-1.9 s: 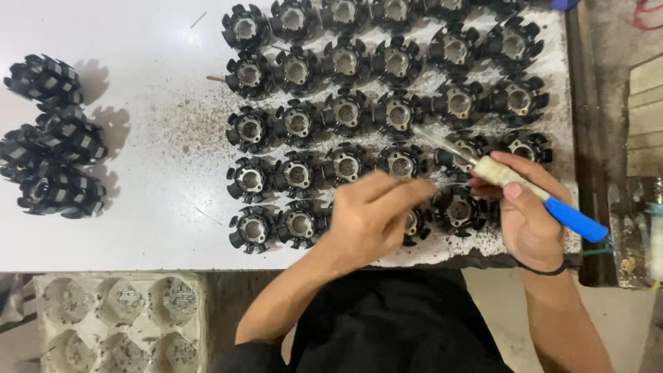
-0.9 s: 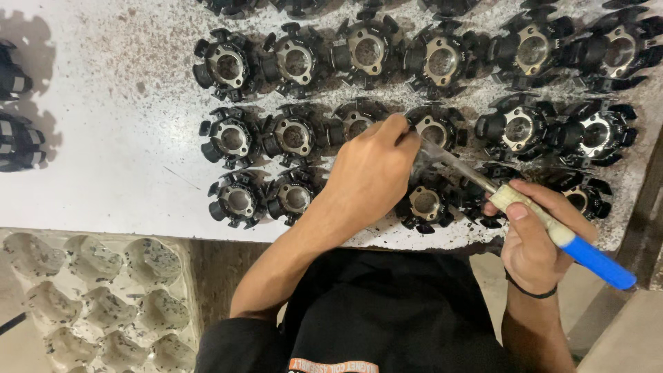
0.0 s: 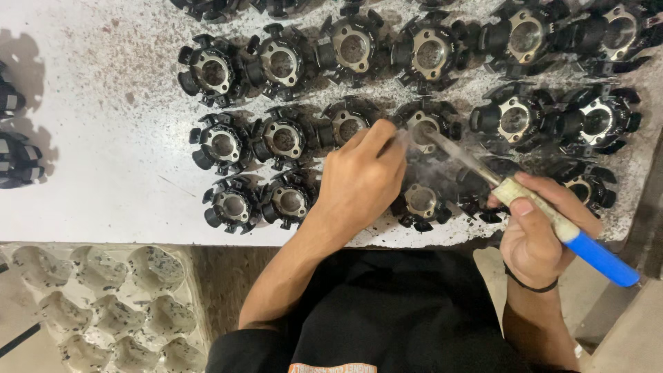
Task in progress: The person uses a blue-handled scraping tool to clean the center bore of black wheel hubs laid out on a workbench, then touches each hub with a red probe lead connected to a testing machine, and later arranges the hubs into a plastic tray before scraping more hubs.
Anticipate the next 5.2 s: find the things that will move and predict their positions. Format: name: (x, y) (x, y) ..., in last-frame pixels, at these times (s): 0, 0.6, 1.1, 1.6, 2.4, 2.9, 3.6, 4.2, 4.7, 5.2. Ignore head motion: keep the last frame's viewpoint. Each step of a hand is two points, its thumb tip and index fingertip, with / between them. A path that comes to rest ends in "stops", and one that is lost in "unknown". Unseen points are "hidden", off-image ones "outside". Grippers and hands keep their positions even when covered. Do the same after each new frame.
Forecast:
blue-handled soldering iron: (523, 202) (574, 215) (502, 272) (508, 259) (517, 258) (512, 259) (542, 275) (519, 286) (534, 276) (535, 275)
thin solder wire: (394, 140) (381, 152) (394, 209) (391, 208) (385, 210) (390, 205) (458, 185) (460, 179) (456, 179) (456, 175)
left hand: (401, 151)/(404, 136) (377, 155)/(381, 143) (389, 219)/(396, 206) (386, 230)/(397, 205) (390, 228)/(396, 207) (388, 221)/(395, 205) (439, 193)/(472, 177) (443, 197)/(451, 190) (439, 198)/(454, 190) (435, 194)/(456, 184)
right hand: (522, 204)/(516, 186) (578, 227)/(571, 203) (497, 275)/(494, 246) (514, 265)/(498, 239) (521, 268)/(502, 242) (518, 268)/(501, 242) (552, 281)/(540, 262) (524, 285)/(525, 260) (546, 279)/(541, 257) (545, 278)/(534, 255)

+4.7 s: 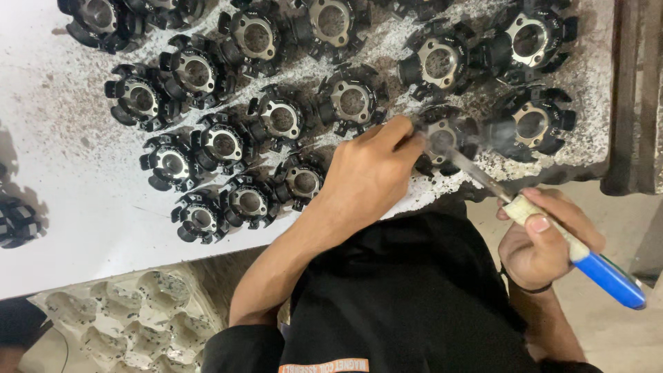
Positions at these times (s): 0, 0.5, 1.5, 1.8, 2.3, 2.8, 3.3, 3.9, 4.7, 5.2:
blue-handled soldering iron: (531, 219) (532, 217) (542, 132) (541, 132) (546, 129) (575, 114) (542, 37) (537, 28) (537, 23) (558, 19)
thin solder wire: (416, 135) (417, 130) (407, 64) (405, 61) (402, 61) (404, 52) (302, 169) (302, 168) (314, 159) (313, 160)
left hand: (404, 159)/(417, 147) (402, 156)/(418, 140) (402, 89)/(412, 72) (394, 90)/(408, 76) (404, 94)/(405, 83) (400, 83)/(413, 60) outside outside outside outside
right hand: (543, 219)/(536, 196) (542, 218)/(528, 196) (541, 129)/(539, 111) (545, 126)/(552, 111) (549, 128)/(546, 110) (594, 112)/(580, 94) (540, 28)/(536, 3) (531, 18)/outside (536, 16)/outside (568, 6)/outside

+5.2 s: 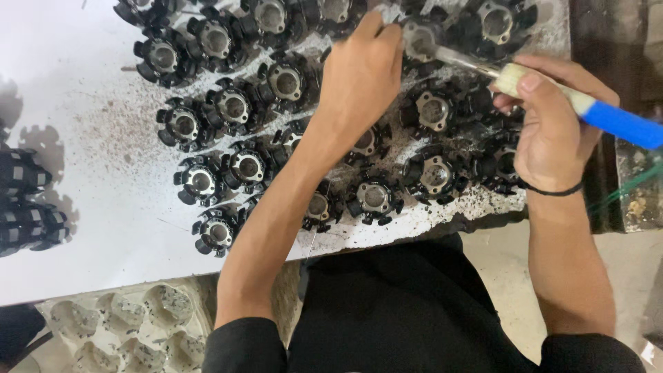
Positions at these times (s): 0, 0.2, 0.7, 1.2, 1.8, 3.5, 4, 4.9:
blue-handled soldering iron: (531, 86) (562, 30) (499, 10) (499, 11) (504, 10) outside outside outside
thin solder wire: (325, 189) (320, 177) (309, 150) (315, 147) (319, 145) hidden (296, 117) (308, 113)
left hand: (399, 41)/(397, 38) (403, 24)/(408, 26) outside outside outside unknown
right hand: (537, 77)/(533, 58) (543, 25)/(545, 6) (491, 4)/outside (490, 7)/outside (496, 3)/outside outside outside outside

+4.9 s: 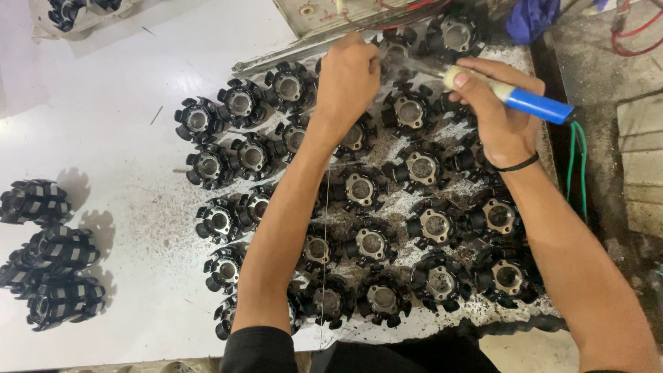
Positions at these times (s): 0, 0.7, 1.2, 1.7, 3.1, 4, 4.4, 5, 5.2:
blue-handled soldering iron: (474, 83) (477, 79) (469, 82) (538, 81) (530, 86) (581, 118) (547, 150) stops
thin solder wire: (327, 202) (327, 202) (329, 199) (333, 187) (343, 191) (348, 210) (351, 218) stops
left hand: (371, 61)/(376, 58) (375, 56)/(375, 53) (373, 56)/(375, 50) (446, 10)/outside (428, 38)/(433, 35) (438, 70)/(436, 66) (437, 98)/(450, 85) (441, 97)/(455, 91) (444, 96)/(454, 91)
right hand: (464, 78)/(461, 62) (462, 78)/(462, 61) (462, 77)/(460, 60) (539, 78)/(538, 63) (528, 77)/(523, 64) (571, 114)/(571, 94) (547, 144)/(544, 128) stops

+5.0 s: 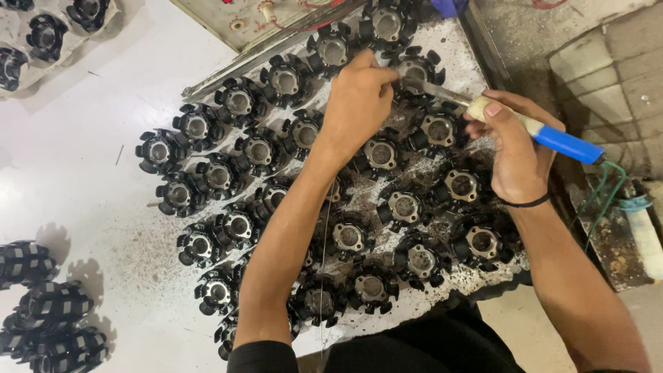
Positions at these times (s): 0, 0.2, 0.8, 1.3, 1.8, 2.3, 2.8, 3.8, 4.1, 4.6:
blue-handled soldering iron: (495, 114) (494, 114) (500, 114) (491, 116) (529, 172) (514, 168) (518, 171) (549, 237) (536, 237) (536, 235)
thin solder wire: (326, 218) (326, 216) (327, 219) (329, 219) (324, 280) (320, 277) (321, 278) (319, 329) (320, 319) (326, 297)
left hand: (386, 83)/(398, 74) (388, 81)/(397, 74) (392, 82)/(395, 81) (393, 75)/(396, 72) (413, 141)/(418, 121) (409, 128)/(415, 120) (408, 129)/(417, 123) (436, 190)/(432, 175) (426, 188)/(433, 177) (429, 190)/(436, 182)
right hand: (496, 106)/(487, 94) (493, 107)/(487, 93) (494, 109)/(490, 94) (490, 109)/(486, 95) (529, 169)/(520, 156) (512, 162)/(506, 146) (517, 166)/(512, 155) (548, 236)/(541, 216) (537, 238)/(529, 219) (538, 236)/(532, 218)

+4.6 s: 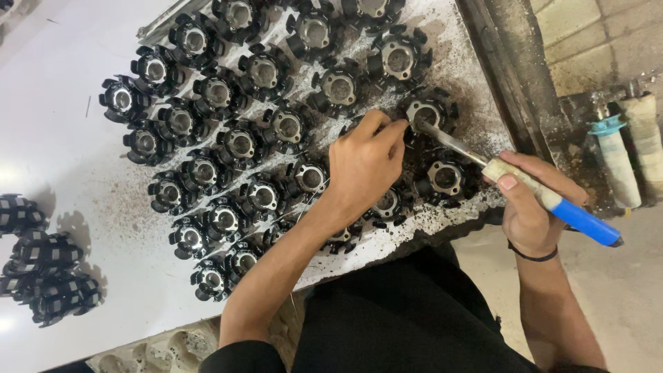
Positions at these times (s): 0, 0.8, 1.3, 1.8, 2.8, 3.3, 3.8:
blue-handled soldering iron: (511, 178) (516, 171) (520, 169) (563, 186) (545, 246) (547, 251) (552, 247)
thin solder wire: (293, 243) (399, 122) (397, 120) (389, 126) (421, 187) stops
left hand: (399, 134)/(406, 124) (404, 135)/(407, 126) (402, 133)/(405, 125) (385, 141)/(388, 130) (421, 202)/(427, 188) stops
right hand: (512, 179)/(507, 161) (520, 175)/(517, 155) (521, 175)/(516, 156) (566, 187)/(562, 166) (546, 253)/(538, 228) (546, 253)/(540, 229) (556, 250)/(549, 228)

